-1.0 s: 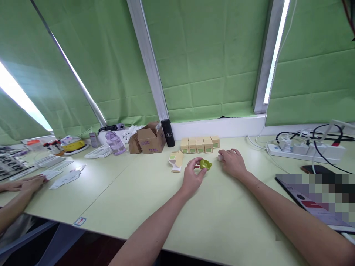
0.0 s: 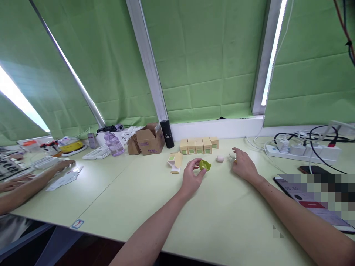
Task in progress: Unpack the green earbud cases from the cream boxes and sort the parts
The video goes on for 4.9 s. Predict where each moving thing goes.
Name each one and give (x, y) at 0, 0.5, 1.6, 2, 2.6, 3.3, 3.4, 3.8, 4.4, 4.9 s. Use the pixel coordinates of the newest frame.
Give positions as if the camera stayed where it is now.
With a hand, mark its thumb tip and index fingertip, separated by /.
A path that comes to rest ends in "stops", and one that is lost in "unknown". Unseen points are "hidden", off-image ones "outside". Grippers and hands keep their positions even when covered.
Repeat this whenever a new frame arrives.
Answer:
green case shell: (205, 165) (205, 164) (212, 167) (212, 168) (214, 168) (214, 168) (214, 168) (213, 170) (213, 170) (215, 168)
tiny yellow stem piece: hidden hidden (215, 170) (212, 168) (210, 166) (208, 168) (208, 168) (207, 170) (207, 170) hidden
left hand: (205, 169)/(202, 160) (206, 168)/(202, 160) (209, 165)/(213, 170) (207, 165)/(214, 177) (209, 169)/(206, 165) (209, 170)/(210, 165) (209, 170)/(209, 166) (207, 171)/(208, 171) (208, 171)/(209, 170) (210, 172)/(208, 163)
right hand: (236, 162)/(232, 150) (233, 160)/(231, 148) (214, 173)/(213, 163) (212, 174)/(211, 163) (213, 173)/(212, 163) (212, 174)/(212, 163) (212, 174)/(212, 163) (212, 175)/(211, 164) (212, 176)/(210, 164) (215, 171)/(213, 158)

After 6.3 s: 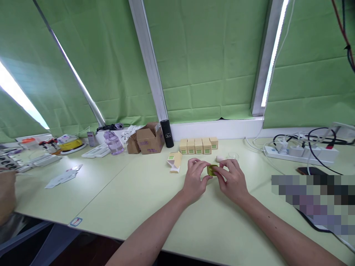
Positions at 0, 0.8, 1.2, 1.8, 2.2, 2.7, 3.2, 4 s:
green case shell: (211, 170) (213, 172) (212, 172) (211, 170) (211, 170) (211, 169) (197, 159) (195, 157)
left hand: (211, 175)/(212, 166) (211, 175)/(215, 167) (211, 174)/(214, 167) (210, 174)/(212, 166) (210, 174)/(212, 165) (209, 173)/(211, 165) (195, 164)/(193, 155) (194, 158)/(192, 159)
right hand: (218, 171)/(213, 169) (219, 171)/(215, 173) (219, 170)/(215, 174) (218, 171)/(215, 174) (218, 171)/(215, 174) (217, 171)/(214, 174) (216, 168)/(213, 170) (209, 165)/(207, 168)

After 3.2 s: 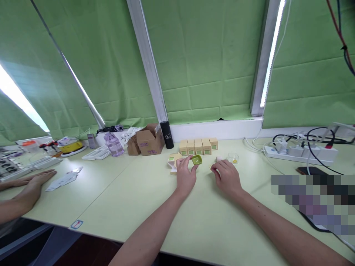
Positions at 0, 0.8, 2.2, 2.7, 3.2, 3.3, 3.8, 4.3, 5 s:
left hand: (195, 165)/(193, 156) (194, 159)/(192, 160) (194, 161)/(194, 166) (194, 163)/(194, 166) (198, 169)/(200, 166) (200, 173)/(202, 170) (199, 176)/(202, 177) stops
right hand: (215, 168)/(213, 171) (209, 166)/(207, 168) (212, 182)/(208, 181) (212, 183)/(208, 183) (212, 181)/(208, 180) (212, 179)/(208, 178) (219, 149)/(215, 146) (219, 148)/(213, 137) (221, 146)/(214, 141)

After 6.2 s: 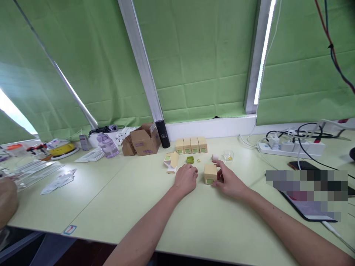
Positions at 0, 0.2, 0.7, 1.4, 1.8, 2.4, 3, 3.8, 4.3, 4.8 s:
left hand: (196, 174)/(198, 174) (198, 175)/(199, 169) (200, 175)/(203, 170) (199, 174)/(201, 174) (201, 174)/(202, 172) (207, 177)/(202, 164) (209, 176)/(206, 166) (207, 176)/(207, 166) (205, 179)/(205, 165) (204, 180)/(208, 169)
right hand: (215, 182)/(212, 163) (217, 184)/(212, 164) (219, 175)/(216, 166) (220, 172)/(216, 164) (220, 173)/(216, 163) (220, 170)/(215, 162) (212, 174)/(214, 160) (213, 173)/(215, 161) (219, 167)/(219, 158) (227, 170)/(214, 161)

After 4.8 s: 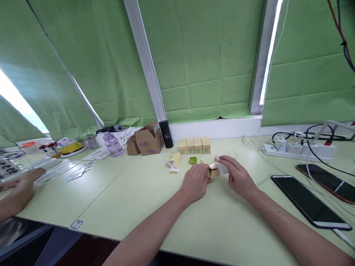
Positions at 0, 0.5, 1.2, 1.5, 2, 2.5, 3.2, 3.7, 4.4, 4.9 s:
cream box with green label: (212, 171) (212, 171) (208, 171) (208, 171) (210, 172) (207, 170) (210, 169) (204, 164) (198, 162) (198, 158)
green earbud case: hidden (211, 170) (211, 171) (211, 171) (215, 174) (215, 170) (217, 189) (224, 176) (223, 181) (218, 171)
clear plastic cover: hidden hidden hidden hidden hidden hidden hidden (216, 170) (218, 181) (218, 181)
left hand: (207, 180)/(211, 169) (208, 180)/(212, 163) (207, 180)/(208, 162) (208, 180)/(208, 163) (211, 181)/(213, 166) (207, 177)/(208, 163) (206, 177)/(211, 165) (200, 172)/(202, 157) (198, 169)/(194, 154) (198, 164)/(191, 151)
right hand: (231, 171)/(217, 161) (225, 171)/(216, 167) (220, 178)/(215, 170) (220, 179)/(214, 171) (216, 174)/(216, 176) (220, 167)/(221, 171) (213, 176)/(218, 179) (219, 168)/(224, 173) (221, 175)/(222, 178) (219, 164)/(218, 166)

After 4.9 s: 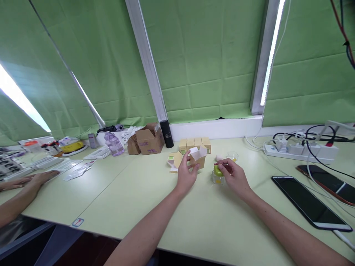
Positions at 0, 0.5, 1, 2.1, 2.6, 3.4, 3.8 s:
cream box with green label: (198, 158) (198, 159) (199, 159) (198, 159) (204, 156) (210, 156) (209, 157)
left hand: (199, 163)/(191, 151) (199, 162)/(191, 152) (199, 162)/(191, 152) (193, 159)/(195, 157) (199, 152)/(204, 152) (210, 164)/(205, 154) (209, 164)/(204, 153)
right hand: (219, 164)/(218, 166) (217, 166)/(216, 169) (218, 167)/(217, 170) (221, 164)/(218, 165) (209, 155)/(206, 156) (214, 156)/(212, 157) (214, 157)/(211, 157)

